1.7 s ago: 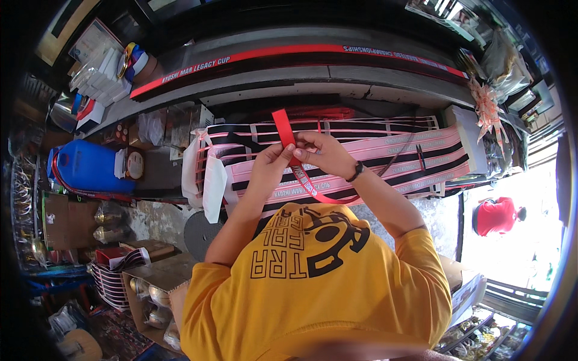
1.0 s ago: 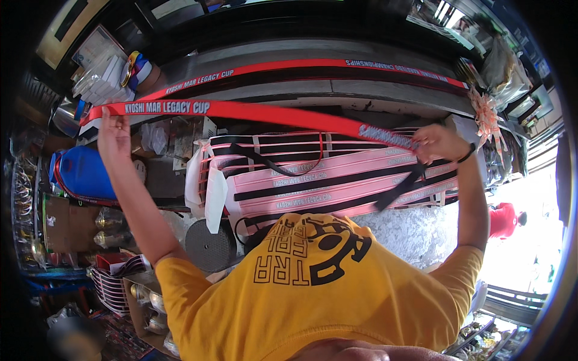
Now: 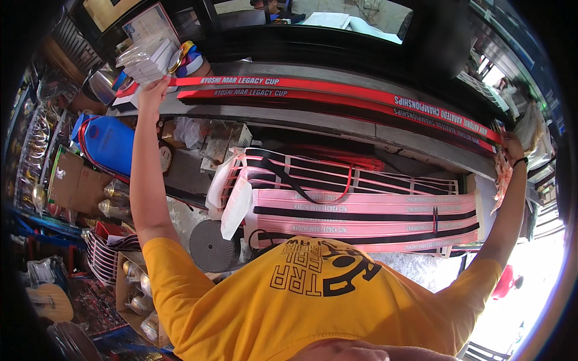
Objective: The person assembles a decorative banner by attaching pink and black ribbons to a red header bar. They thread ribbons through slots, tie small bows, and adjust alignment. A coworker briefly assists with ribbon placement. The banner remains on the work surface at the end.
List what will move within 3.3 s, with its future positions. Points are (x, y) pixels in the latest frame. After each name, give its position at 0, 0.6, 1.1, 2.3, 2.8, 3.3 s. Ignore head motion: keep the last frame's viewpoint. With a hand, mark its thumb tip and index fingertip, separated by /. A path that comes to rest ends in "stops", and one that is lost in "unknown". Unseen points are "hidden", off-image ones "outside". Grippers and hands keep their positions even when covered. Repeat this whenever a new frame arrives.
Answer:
red printed ribbon with black back: (339, 88) (341, 97) stops
left hand: (168, 79)/(168, 82) (180, 88)/(178, 90) (176, 91)/(174, 90) (188, 95)/(188, 74) (200, 103)/(209, 88) (201, 102)/(209, 87)
right hand: (501, 136)/(501, 133) (497, 141)/(497, 136) (492, 139)/(493, 132) (481, 147)/(480, 129) (466, 149)/(463, 125) (430, 136)/(424, 112)

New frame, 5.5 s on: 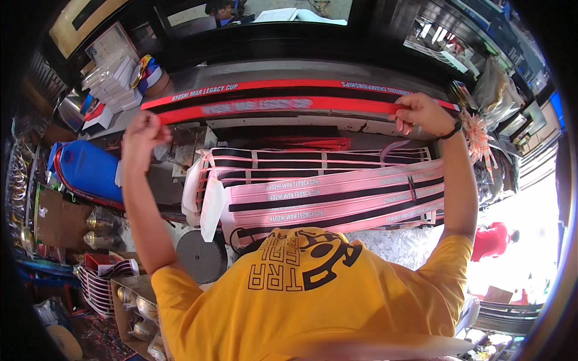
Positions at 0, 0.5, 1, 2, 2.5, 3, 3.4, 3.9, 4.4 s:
red printed ribbon with black back: (348, 105) (278, 65) (289, 78) stops
left hand: (156, 114)/(159, 120) (112, 104)/(113, 105) (133, 98)/(130, 96) (142, 95)/(138, 96) (142, 101)/(138, 103) (139, 102)/(136, 104) (135, 102)/(134, 97) (220, 87)/(219, 63) (264, 91)/(266, 72)
right hand: (394, 112)/(391, 117) (458, 89)/(456, 96) (455, 97)/(456, 95) (458, 98)/(458, 97) (454, 100)/(454, 98) (449, 99)/(451, 98) (449, 101)/(452, 97) (403, 96)/(396, 75) (378, 96)/(370, 77)

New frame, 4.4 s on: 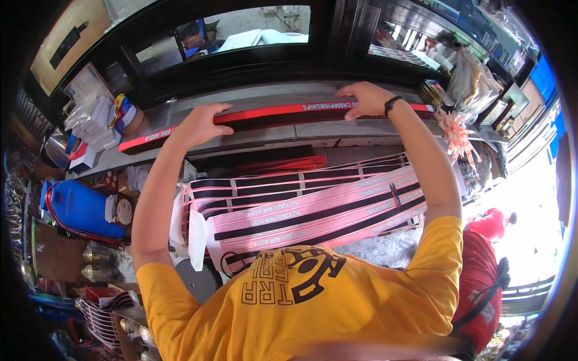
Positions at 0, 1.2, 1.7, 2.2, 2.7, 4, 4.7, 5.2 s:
red printed ribbon with black back: (323, 214) (320, 217) (340, 194) (344, 158) (313, 159) (256, 105) (258, 110) (262, 110)
left hand: (231, 127)/(232, 107) (276, 234)/(276, 222) (276, 218)/(278, 212) (202, 202)/(203, 194) (102, 170)/(105, 167) (121, 142)/(118, 143) (121, 146)/(118, 145) (119, 147)/(111, 140)
right hand: (346, 115)/(336, 96) (302, 230)/(299, 219) (304, 202)/(301, 201) (330, 163)/(330, 160) (339, 163)/(333, 156) (421, 80)/(427, 85) (416, 91)/(422, 94) (415, 104)/(419, 99)

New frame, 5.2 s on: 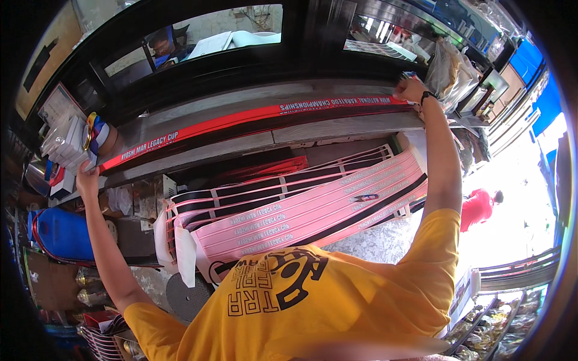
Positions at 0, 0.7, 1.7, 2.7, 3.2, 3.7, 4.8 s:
red printed ribbon with black back: (316, 238) (316, 238) (316, 238) (317, 238) (318, 228) (333, 180) (268, 152)
left hand: (96, 167)/(88, 161) (136, 133)/(127, 115) (212, 145)/(211, 113) (282, 256)/(274, 240) (289, 249)/(281, 233) (237, 229)/(238, 225) (105, 181)/(101, 169)
right hand: (394, 97)/(397, 92) (341, 95)/(338, 83) (273, 125)/(262, 110) (313, 243)/(309, 234) (313, 231)/(312, 229) (336, 173)/(335, 171) (389, 138)/(385, 130)

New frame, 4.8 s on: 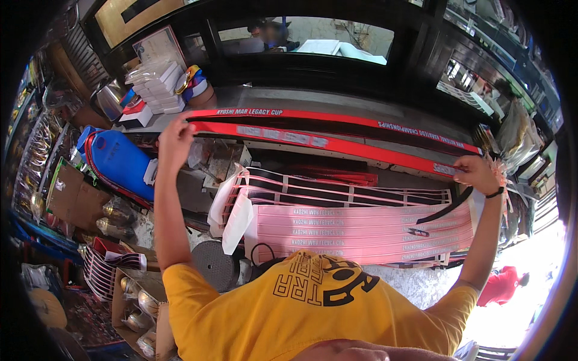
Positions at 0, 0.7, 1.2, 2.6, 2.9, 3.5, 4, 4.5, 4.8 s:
red printed ribbon with black back: (366, 152) (331, 115) (334, 114) (334, 118) (334, 118) (339, 118) (337, 117) (339, 118) (347, 117)
left hand: (193, 126)/(193, 114) (179, 107)/(180, 105) (184, 109)/(181, 103) (179, 115)/(174, 106) (178, 113)/(172, 100) (259, 123)/(266, 106) (289, 121)/(295, 106) (307, 121)/(314, 105) (305, 146)/(311, 126)
right hand: (456, 179)/(455, 170) (477, 130)/(482, 133) (474, 127)/(478, 131) (465, 143)/(468, 140) (466, 144)/(469, 138) (430, 146)/(424, 130) (387, 137)/(382, 114) (372, 131)/(362, 111) (386, 149)/(383, 132)

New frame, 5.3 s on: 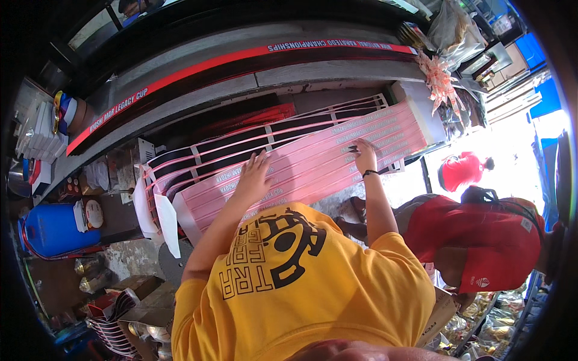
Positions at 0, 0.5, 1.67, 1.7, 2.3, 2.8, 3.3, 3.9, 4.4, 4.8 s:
long pink printed transfer sheet: (303, 167) (313, 172) (379, 288) (378, 292) (357, 325) (398, 287) (502, 309) (460, 269) (452, 270) (452, 270)
small thread snips: (355, 149) (335, 118) hidden hidden hidden hidden hidden hidden hidden hidden
left hand: (271, 180)/(268, 158) (290, 164)/(281, 158) (348, 285)/(358, 272) (345, 290)/(358, 276) (329, 308)/(339, 309) (318, 274)/(334, 258) (341, 238)/(350, 223) (390, 224)/(395, 210) stops
right hand: (355, 153)/(354, 141) (337, 123)/(340, 116) (354, 293)/(353, 285) (352, 297)/(351, 291) (342, 328)/(347, 318) (415, 316)/(418, 311) (476, 332)/(485, 332) (447, 266)/(446, 269) (426, 277)/(419, 280) (442, 264)/(442, 266)

